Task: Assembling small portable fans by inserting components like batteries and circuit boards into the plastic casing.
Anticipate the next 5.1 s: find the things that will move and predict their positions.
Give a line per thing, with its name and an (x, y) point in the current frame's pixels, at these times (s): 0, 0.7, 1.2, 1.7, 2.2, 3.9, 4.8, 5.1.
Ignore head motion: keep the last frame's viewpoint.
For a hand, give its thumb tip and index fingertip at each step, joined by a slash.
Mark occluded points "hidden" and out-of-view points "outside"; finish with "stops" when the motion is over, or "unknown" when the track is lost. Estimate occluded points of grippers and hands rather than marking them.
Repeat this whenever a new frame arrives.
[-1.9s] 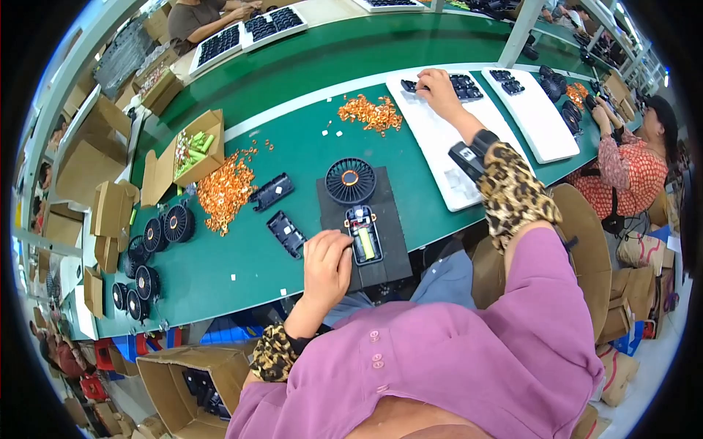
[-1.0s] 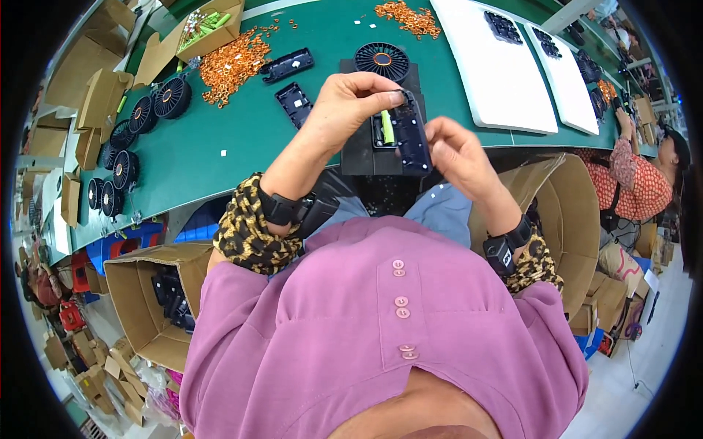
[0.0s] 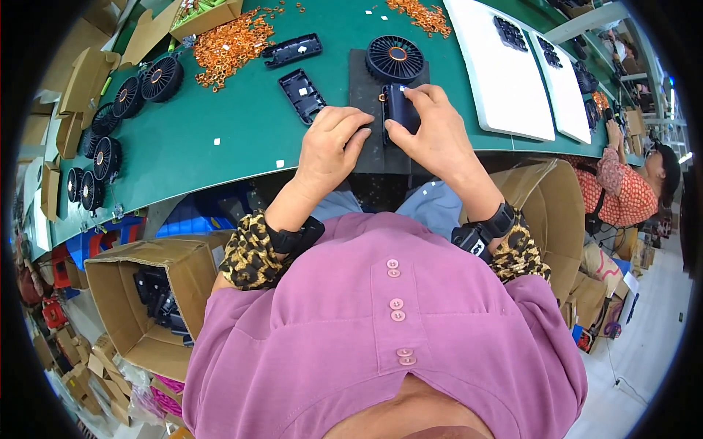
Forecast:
dark blue handle cover: (399, 110) (392, 117) (395, 119) (399, 120) (378, 1) hidden hidden hidden
dark blue portable fan with handle: (395, 79) (395, 79) (397, 78) (398, 77) outside outside stops
left hand: (366, 131)/(370, 119) (356, 122)/(366, 112) (443, 113)/(450, 66) (391, 150)/(416, 87) (393, 69)/(394, 31) (305, 31)/(309, 30) stops
right hand: (393, 122)/(410, 92) (398, 121)/(403, 98) (365, 77)/(369, 50) (397, 39)/(403, 39) outside (411, 21)/(406, 19) (401, 18)/(390, 17) (406, 17)/(398, 17)

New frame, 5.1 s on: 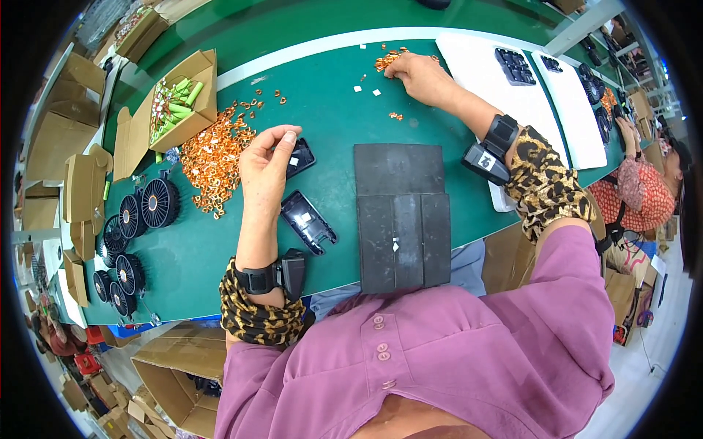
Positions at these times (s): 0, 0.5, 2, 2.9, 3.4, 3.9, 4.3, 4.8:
right hand: (399, 73)/(390, 75) (412, 63)/(403, 60) (450, 69)/(444, 65) (441, 91)/(442, 88) (447, 90)/(444, 85) (436, 88)/(437, 85) (405, 97)/(398, 92) (389, 121)/(389, 116)

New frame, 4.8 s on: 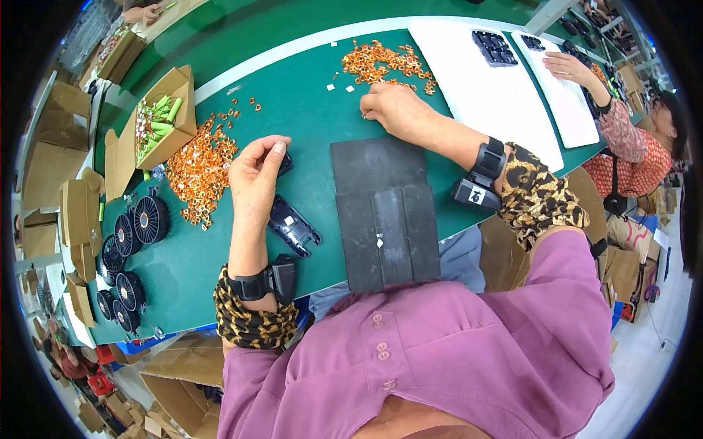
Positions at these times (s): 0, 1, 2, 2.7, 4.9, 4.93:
left hand: (282, 144)/(287, 140) (354, 108)/(354, 113) (339, 86)/(354, 96) (142, 200)/(150, 183) (236, 345)/(224, 329) (235, 344)/(224, 329)
right hand: (367, 117)/(367, 112) (373, 118)/(374, 106) (339, 100)/(333, 98) (299, 138)/(276, 142) (497, 202)/(494, 193) (497, 202)/(493, 193)

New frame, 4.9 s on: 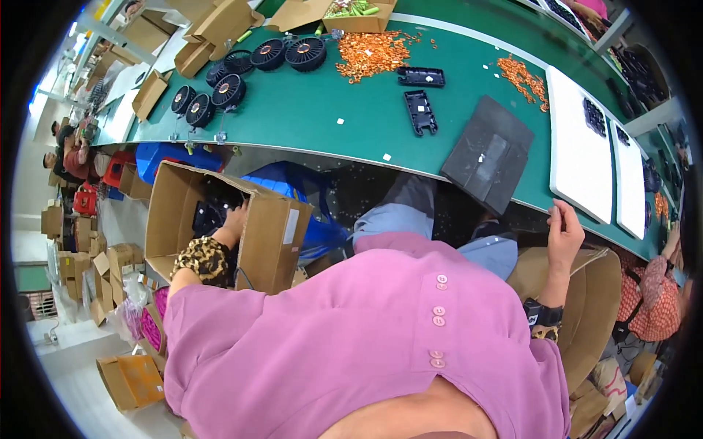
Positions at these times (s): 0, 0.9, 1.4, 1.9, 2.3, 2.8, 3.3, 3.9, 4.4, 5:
round fan head with wired board and battery: (305, 53) (305, 53) (305, 53) (314, 53) (321, 2) (536, 140) (548, 161) (489, 119) (495, 119) (495, 119)
bunch of dark blue casing shells: hidden (170, 203) (381, 85) (374, 95) stops
dark blue handle casing shell: hidden hidden (403, 95) (414, 126) (414, 126) (414, 126) (414, 126) (413, 133) (484, 140) (477, 146)
black foam work mat: (489, 154) (489, 154) (489, 154) (489, 154) (489, 154) (489, 154) (491, 153) (498, 178) stops
left hand: (253, 221)/(255, 203) (169, 203)/(167, 193) (379, 86)/(365, 74) (334, 51)/(302, 41) (338, 12)/outside (512, 169)/(549, 92) (464, 200)/(484, 182) (393, 127)/(416, 122) (478, 160)/(471, 132) (452, 99)/(479, 101)
right hand: (557, 208)/(557, 200) (545, 197)/(545, 191) (550, 205)/(550, 198) (546, 211)/(548, 204) (556, 190)/(559, 180) (503, 182)/(552, 104) (535, 180)/(557, 133) (468, 136)/(496, 94) (476, 132)/(486, 106) (469, 154)/(473, 137)

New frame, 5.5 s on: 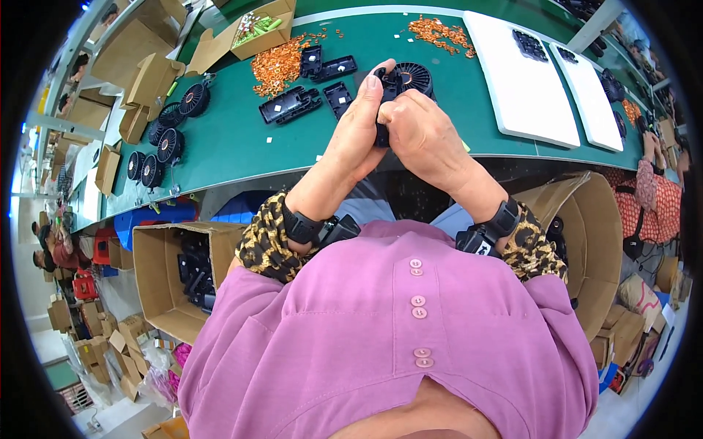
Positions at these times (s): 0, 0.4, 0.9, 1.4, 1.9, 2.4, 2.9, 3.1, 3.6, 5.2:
round fan head with wired board and battery: (411, 81) (411, 81) (411, 81) (411, 81) (417, 91) (451, 59) (439, 62) (432, 79) (445, 79) (394, 65)
dark blue handle casing shell: (383, 115) (390, 129) (397, 133) (339, 118) (350, 113) (422, 114) (419, 137) (419, 138) (431, 144) (406, 107)
left hand: (370, 76)/(395, 67) (367, 83)/(395, 70) (379, 87)/(407, 75) (314, 91)/(340, 78) (323, 87)/(351, 81) (392, 74)/(425, 79) (424, 112)/(430, 104) (426, 103)/(430, 100) (432, 121)/(436, 121) (394, 105)/(397, 91)
right hand: (389, 124)/(384, 114) (402, 133)/(406, 127) (400, 144)/(402, 137) (428, 100)/(430, 99) (416, 100)/(406, 49) (446, 74)/(443, 27) (434, 71)/(443, 26) (433, 63)/(452, 19) (440, 81)/(452, 42) (395, 58)/(398, 49)

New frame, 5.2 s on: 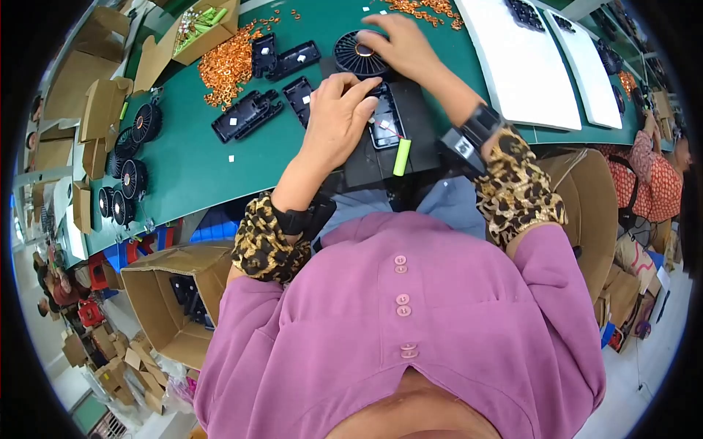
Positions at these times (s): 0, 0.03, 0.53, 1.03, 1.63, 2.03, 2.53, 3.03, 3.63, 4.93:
dark blue handle casing shell: (383, 117) (381, 117) (382, 117) (380, 132) (380, 132) (380, 134) (380, 135) (380, 134) (379, 134) (379, 129)
left hand: (367, 99)/(369, 81) (369, 102)/(371, 83) (376, 137)/(371, 88) (371, 135)/(369, 94) (376, 144)/(362, 103) (374, 145)/(360, 110) (373, 144)/(359, 115) (372, 144)/(358, 118) (366, 108)/(376, 98) (362, 104)/(372, 95)
right hand: (363, 38)/(366, 26) (368, 34)/(372, 22) (401, 115)/(401, 112) (392, 118)/(380, 100) (395, 107)/(395, 103) (391, 105)/(391, 101) (384, 105)/(389, 104) (383, 106)/(386, 104) (386, 106)/(386, 98) (388, 125)/(397, 78)

